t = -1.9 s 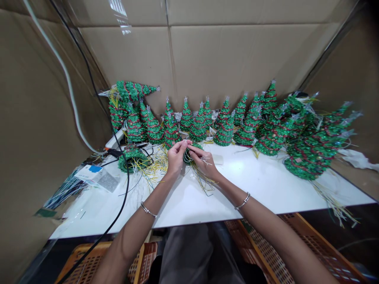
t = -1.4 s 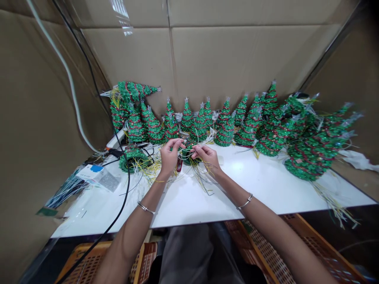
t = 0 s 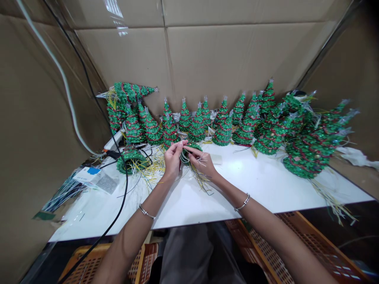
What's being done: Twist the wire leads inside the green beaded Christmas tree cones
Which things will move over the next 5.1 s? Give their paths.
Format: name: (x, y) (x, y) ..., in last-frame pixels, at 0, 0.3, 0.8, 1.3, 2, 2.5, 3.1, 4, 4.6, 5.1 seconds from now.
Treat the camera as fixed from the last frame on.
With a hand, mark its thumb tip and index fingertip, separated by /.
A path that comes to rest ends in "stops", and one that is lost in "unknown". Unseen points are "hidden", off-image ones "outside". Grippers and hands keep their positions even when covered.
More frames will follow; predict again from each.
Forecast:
left hand: (181, 142)/(186, 142) (182, 143)/(186, 143) (178, 142)/(181, 142) (189, 148)/(192, 148) (190, 148)/(192, 150) (182, 143)/(185, 143) (186, 144)/(189, 144) (183, 143)/(186, 145) (190, 148)/(193, 148) (188, 147)/(191, 147)
right hand: (189, 155)/(183, 147) (189, 155)/(184, 149) (193, 148)/(189, 151) (190, 151)/(189, 157) (190, 152)/(188, 159) (191, 150)/(188, 151) (189, 152)/(187, 148) (193, 148)/(189, 147) (189, 151)/(190, 160) (193, 148)/(189, 152)

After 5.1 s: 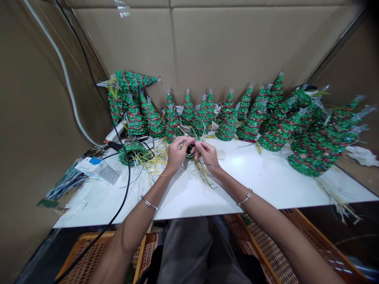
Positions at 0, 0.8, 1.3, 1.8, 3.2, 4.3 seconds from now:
right hand: (197, 141)/(192, 145) (193, 150)/(187, 142) (195, 152)/(187, 141) (195, 153)/(186, 142) (195, 143)/(193, 143) (192, 148)/(187, 142)

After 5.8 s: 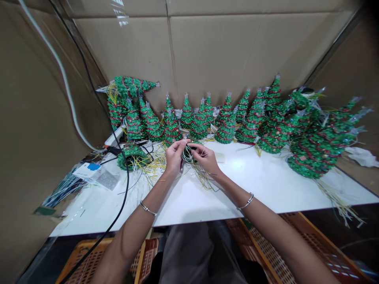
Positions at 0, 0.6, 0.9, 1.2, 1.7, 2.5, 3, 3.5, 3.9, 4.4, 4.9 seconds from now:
left hand: (186, 140)/(188, 141) (186, 140)/(188, 142) (180, 139)/(182, 141) (193, 145)/(195, 147) (188, 142)/(190, 143) unknown
right hand: (191, 151)/(187, 145) (191, 151)/(187, 147) (195, 146)/(191, 146) (192, 148)/(191, 153) (193, 148)/(194, 147) (191, 149)/(189, 148) (197, 144)/(192, 145) (191, 149)/(189, 154) (193, 148)/(193, 147) stops

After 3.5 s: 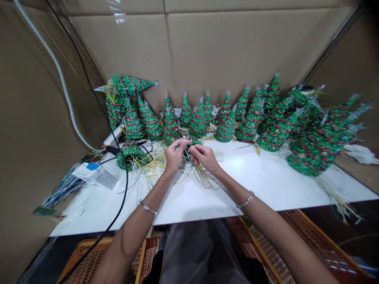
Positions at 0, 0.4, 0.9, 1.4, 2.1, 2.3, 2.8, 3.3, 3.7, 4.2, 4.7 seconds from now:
left hand: (187, 141)/(190, 142) (186, 140)/(189, 141) (188, 141)/(190, 142) (186, 140)/(188, 141) (190, 142)/(191, 143) (190, 142)/(192, 144) (191, 145)/(193, 146) (189, 146)/(188, 148) (190, 144)/(190, 144) (183, 156)/(184, 155) (186, 164)/(183, 170)
right hand: (190, 148)/(188, 153) (192, 147)/(192, 145) (190, 148)/(189, 146) (190, 148)/(191, 146) (190, 148)/(191, 148) (189, 147)/(186, 147) (190, 149)/(187, 153) (188, 153)/(188, 159) (190, 151)/(190, 157) (187, 159)/(190, 166) (191, 162)/(189, 164)

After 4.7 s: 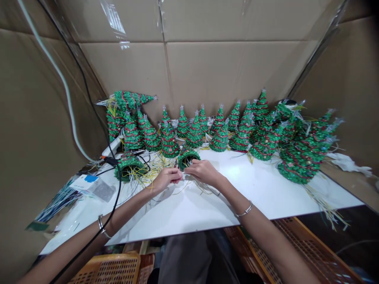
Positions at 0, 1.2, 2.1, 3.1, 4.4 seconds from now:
wire leads of a green beaded tree cone: (185, 170) (189, 167) (190, 165) (191, 164) (194, 167)
left hand: (183, 175)/(180, 180) (187, 163)/(188, 170) (190, 163)/(191, 171) (189, 165)/(190, 164) (204, 183)/(216, 184)
right hand: (188, 173)/(186, 174) (193, 164)/(191, 166) (193, 165)/(192, 166) (193, 165)/(191, 166) (343, 159)/(352, 161)

